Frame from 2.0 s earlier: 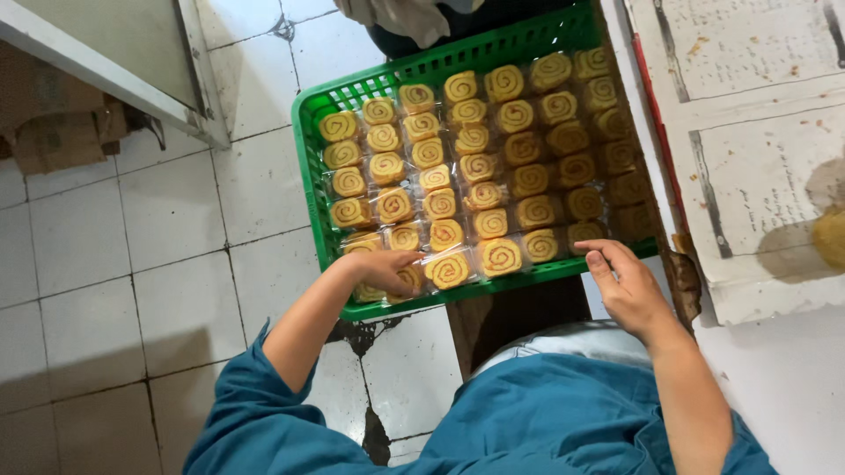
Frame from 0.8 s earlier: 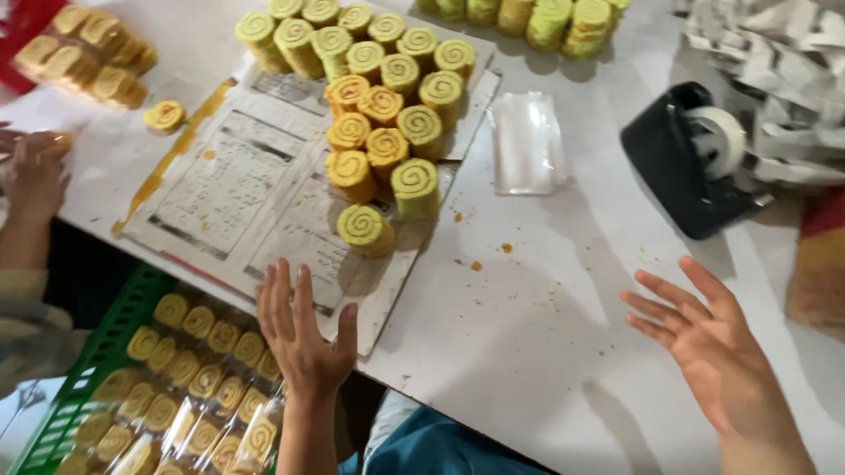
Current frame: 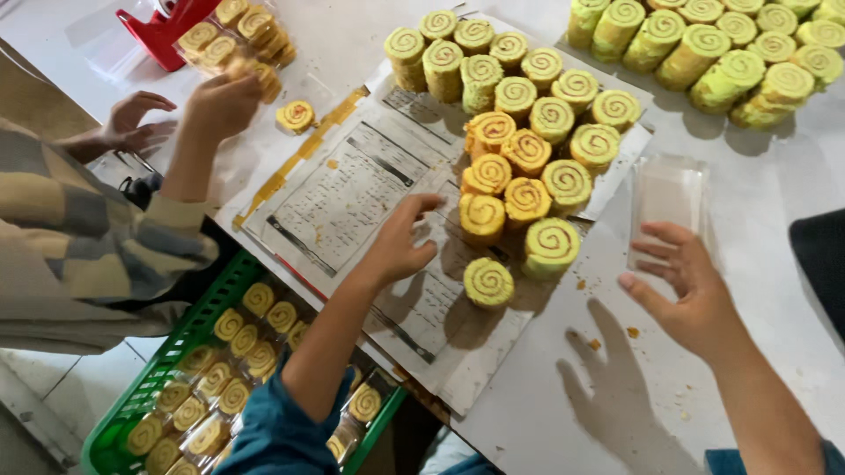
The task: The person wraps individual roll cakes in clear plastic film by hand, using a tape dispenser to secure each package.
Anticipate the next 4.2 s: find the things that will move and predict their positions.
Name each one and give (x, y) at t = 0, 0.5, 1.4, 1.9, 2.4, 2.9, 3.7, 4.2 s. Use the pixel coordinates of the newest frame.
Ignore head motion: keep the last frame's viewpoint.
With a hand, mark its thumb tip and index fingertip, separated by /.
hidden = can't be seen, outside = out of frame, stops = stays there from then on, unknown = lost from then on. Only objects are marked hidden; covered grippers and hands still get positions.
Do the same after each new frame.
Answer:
stack of orange roll cake slices: (482, 220) (482, 220) (484, 222) (483, 223) (419, 225) outside outside outside
left hand: (432, 239)/(446, 204) (456, 244)/(454, 184) (490, 262)/(478, 204) (491, 254)/(481, 202) (433, 252)/(405, 204) outside outside (483, 212)/(467, 161)
right hand: (626, 281)/(646, 231) (625, 294)/(647, 242) (664, 326)/(673, 286) (663, 326)/(660, 293) (699, 339)/(696, 308) outside outside outside

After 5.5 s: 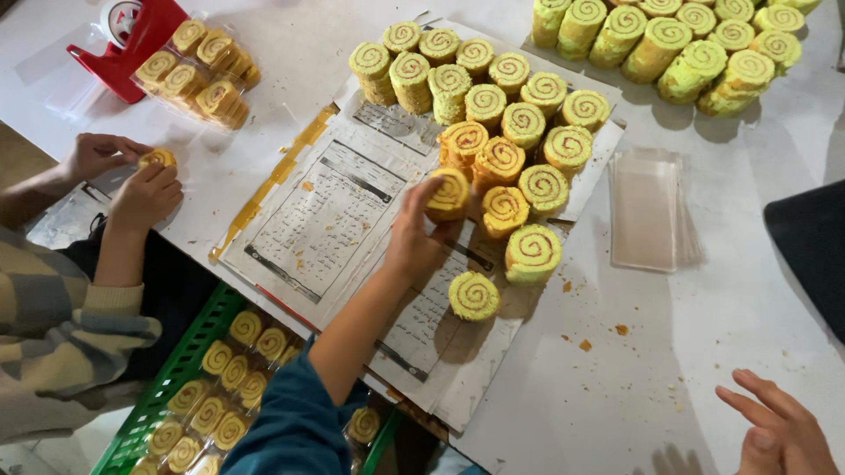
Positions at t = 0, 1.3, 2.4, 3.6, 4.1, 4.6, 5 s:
stack of orange roll cake slices: (446, 195) outside outside stops
stack of orange roll cake slices: (462, 144) (462, 144) (462, 144) (398, 119) (711, 284) (844, 415) (815, 403)
left hand: (453, 227)/(445, 186) (841, 464)/outside (451, 198)/(441, 138) (420, 151)/(384, 103) (708, 332)/(726, 265) (813, 436)/outside outside
right hand: (766, 428)/(725, 394) outside outside/(706, 433) outside/(741, 429) outside outside outside

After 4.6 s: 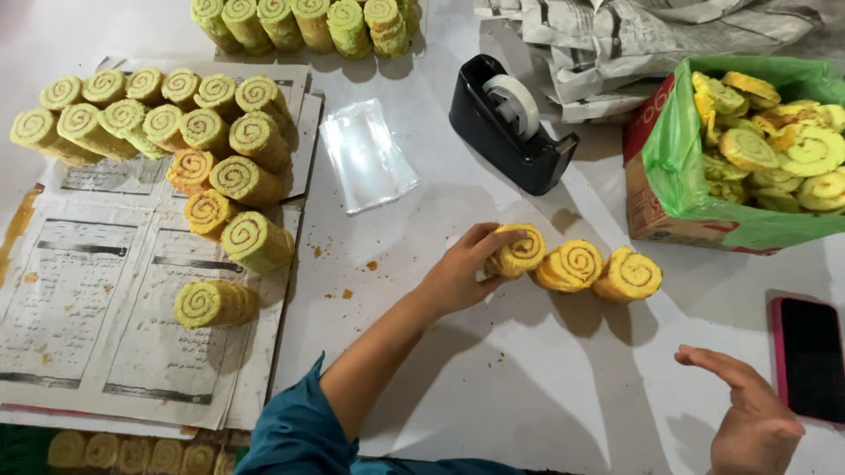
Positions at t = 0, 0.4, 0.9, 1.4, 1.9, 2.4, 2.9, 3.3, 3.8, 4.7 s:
stack of orange roll cake slices: (211, 212) (211, 212) (211, 212) (211, 212) (214, 217) (215, 217) (116, 231) (115, 250) (432, 235) hidden
left hand: (509, 278)/(519, 236) (506, 293)/(487, 211) (354, 352)/(350, 272) (191, 260)/(158, 203) (222, 258)/(199, 203) (229, 249)/(200, 204) (151, 253)/(87, 220) (168, 280)/(46, 244) (438, 267)/(425, 217) (168, 223)/(123, 180)
right hand: (800, 435)/(690, 359) (711, 365)/(703, 338) (459, 257)/(380, 235) (474, 258)/(418, 234) (492, 242)/(453, 228) (493, 247)/(458, 233) (491, 252)/(454, 236) (584, 309)/(532, 262) (824, 429)/(785, 366) (509, 302)/(495, 277)

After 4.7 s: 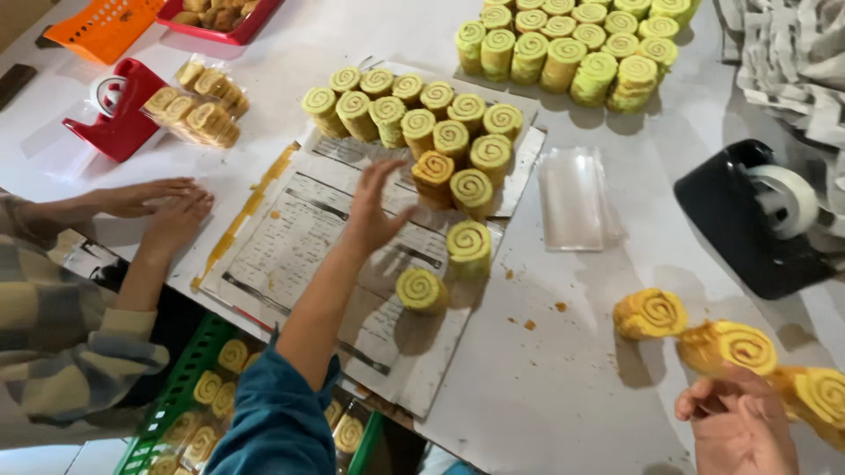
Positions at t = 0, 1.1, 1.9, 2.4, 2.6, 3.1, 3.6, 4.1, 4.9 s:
stack of orange roll cake slices: (433, 178) (427, 175) (565, 287) (573, 274) stops
clear plastic wrapper: hidden hidden hidden hidden hidden hidden (594, 205) (594, 205) (571, 196)
left hand: (417, 206)/(406, 162) (433, 209)/(419, 167) (566, 318)/(566, 284) (582, 317)/(579, 260) (593, 312)/(574, 260) (563, 322)/(556, 279) (588, 392)/(607, 355) (592, 437)/(606, 379) (529, 348)/(536, 322)
right hand: (746, 400)/(728, 367) (734, 405)/(697, 386) outside/(826, 470) outside outside outside (622, 391)/(613, 332) (836, 396)/(714, 344) (587, 230)/(569, 190)

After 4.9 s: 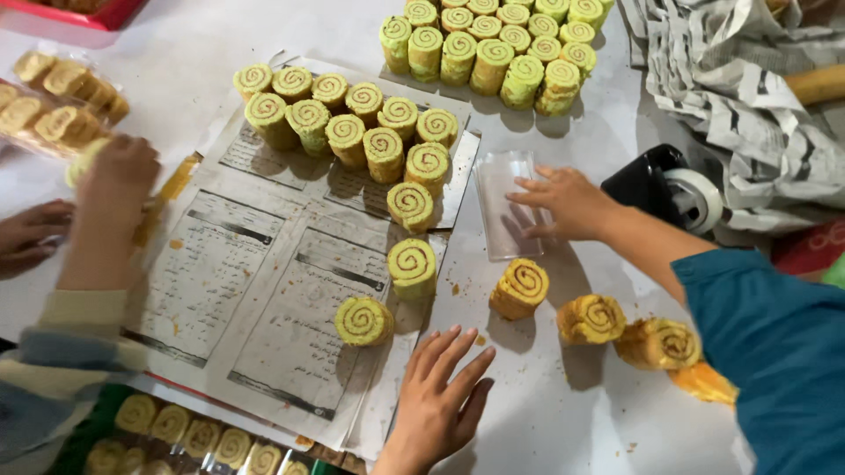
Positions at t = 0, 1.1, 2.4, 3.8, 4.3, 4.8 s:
single orange roll cake slice: hidden hidden (606, 328) (568, 286) (531, 358) (513, 347)
clear plastic wrapper: (510, 205) (579, 369) (509, 386) (489, 342) (525, 366) (515, 357)
left hand: (486, 379)/(491, 351) (435, 418)/(529, 332) (493, 349)/(543, 326) (445, 321)/(486, 292) (488, 339)/(531, 309) (456, 335)/(509, 304)
right hand: (526, 237)/(506, 196) (629, 342)/(574, 355) (505, 412)/(508, 352) (558, 324)/(573, 266) (513, 386)/(548, 338) (512, 405)/(523, 406)

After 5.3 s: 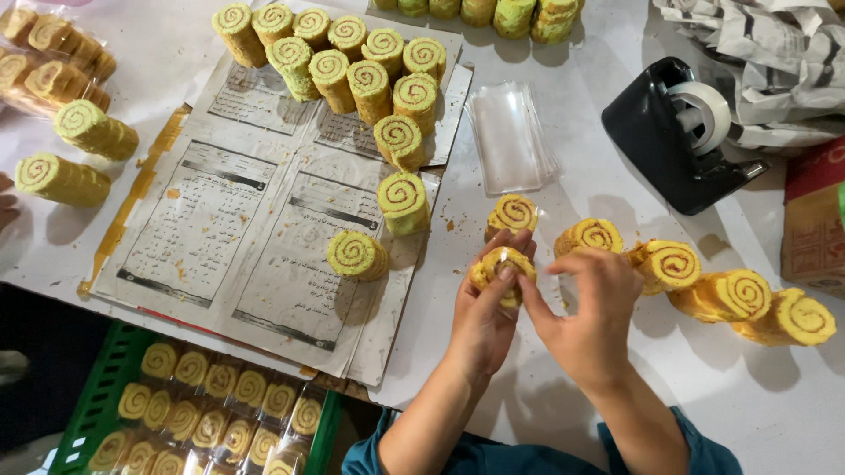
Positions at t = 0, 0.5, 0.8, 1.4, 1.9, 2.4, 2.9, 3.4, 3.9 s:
single orange roll cake slice: (502, 274) (521, 289) (537, 289) (544, 299) (562, 303) (563, 335) (595, 310) (577, 310) (578, 320)
clear plastic wrapper: (503, 277) (519, 288) (538, 290) (548, 296) (565, 300) (569, 331) (597, 309) (581, 310) (581, 320)
left hand: (512, 272)/(505, 232) (534, 287)/(524, 240) (540, 294)/(531, 273) (553, 298)/(545, 299) (574, 311)/(563, 303) (567, 352)/(576, 286) (588, 338)/(570, 284) (591, 322)/(572, 293) (592, 332)/(574, 301)
right hand: (526, 275)/(552, 274) (527, 298)/(536, 285) (545, 301)/(559, 288) (596, 314)/(606, 334) (570, 332)/(582, 332) (620, 350)/(625, 325) (608, 322)/(625, 301) (586, 325)/(607, 288) (592, 330)/(597, 300)

